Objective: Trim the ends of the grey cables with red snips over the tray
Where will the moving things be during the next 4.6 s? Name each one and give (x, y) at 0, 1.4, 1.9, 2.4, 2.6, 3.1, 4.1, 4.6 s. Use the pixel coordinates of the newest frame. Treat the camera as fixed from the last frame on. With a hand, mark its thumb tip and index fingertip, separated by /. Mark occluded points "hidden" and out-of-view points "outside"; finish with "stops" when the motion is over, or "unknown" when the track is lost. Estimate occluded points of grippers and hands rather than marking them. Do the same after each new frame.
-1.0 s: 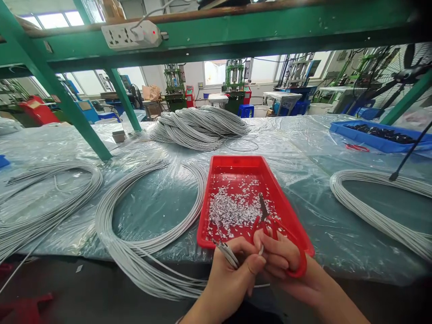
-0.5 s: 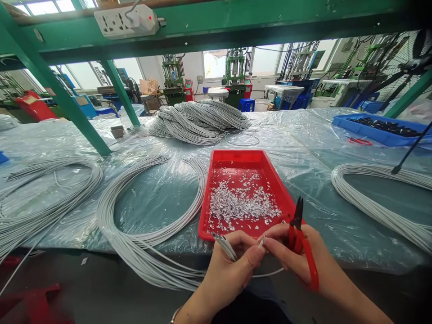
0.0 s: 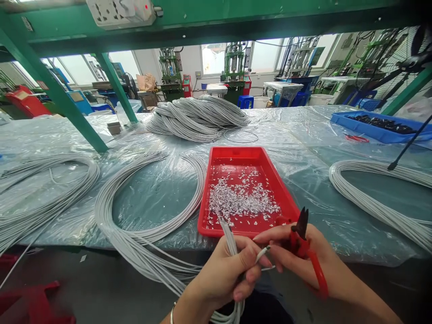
red-handled snips: (305, 250) (298, 245) (289, 233) (281, 223) (287, 221) (286, 223) (283, 233) (282, 239)
bunch of grey cables: (232, 248) (236, 252) (235, 233) (239, 222) (236, 222) (222, 220) (223, 224) (227, 228)
left hand: (257, 242)/(265, 266) (275, 252)/(274, 266) (267, 226)/(259, 236) (270, 217)/(259, 223) (267, 218)/(257, 221) (248, 206)/(245, 209) (254, 211)/(250, 214) (259, 214)/(252, 219)
right hand: (260, 244)/(250, 244) (273, 259)/(288, 273) unknown

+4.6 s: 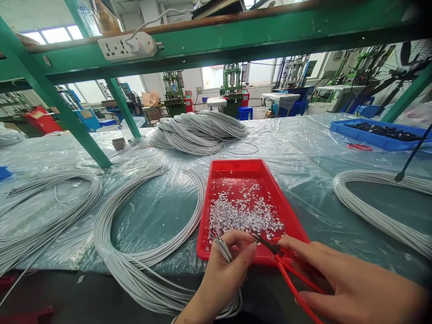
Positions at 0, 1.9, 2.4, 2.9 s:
red-handled snips: (287, 264) (329, 251) (308, 292) (314, 311)
bunch of grey cables: (225, 253) (230, 263) (225, 278) (231, 300)
left hand: (258, 239)/(253, 242) (243, 265)/(249, 265) (261, 276)/(257, 277) (272, 302)/(269, 289)
right hand: (299, 291)/(276, 262) (303, 239)/(299, 249) outside/(281, 261) outside/(286, 278)

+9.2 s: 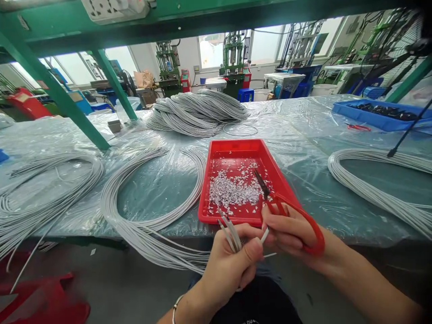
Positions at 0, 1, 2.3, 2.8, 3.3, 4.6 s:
red-handled snips: (287, 214) (295, 254) hidden hidden hidden (289, 235)
bunch of grey cables: (233, 238) (225, 231) (234, 226) (241, 226) (236, 222) (229, 214)
left hand: (265, 238)/(274, 247) (263, 225)/(258, 234) (272, 220)/(261, 233) (280, 219)/(266, 234) (266, 214)/(261, 220) (263, 205)/(258, 210)
right hand: (256, 214)/(285, 239) (295, 288)/(282, 244) unknown

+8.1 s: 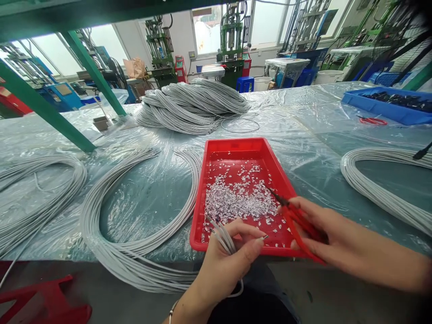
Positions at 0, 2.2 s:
red-handled snips: (296, 221) (319, 317)
bunch of grey cables: (225, 240) (231, 307)
left hand: (266, 242)/(270, 244) (299, 320)/(275, 309)
right hand: (291, 234)/(276, 211) outside/(288, 292)

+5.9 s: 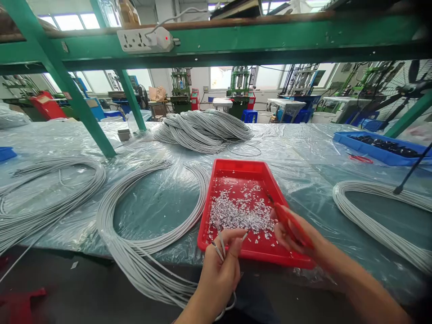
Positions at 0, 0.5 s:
red-handled snips: (290, 222) (283, 263)
right hand: (279, 216)/(267, 219) (289, 288)/(268, 239)

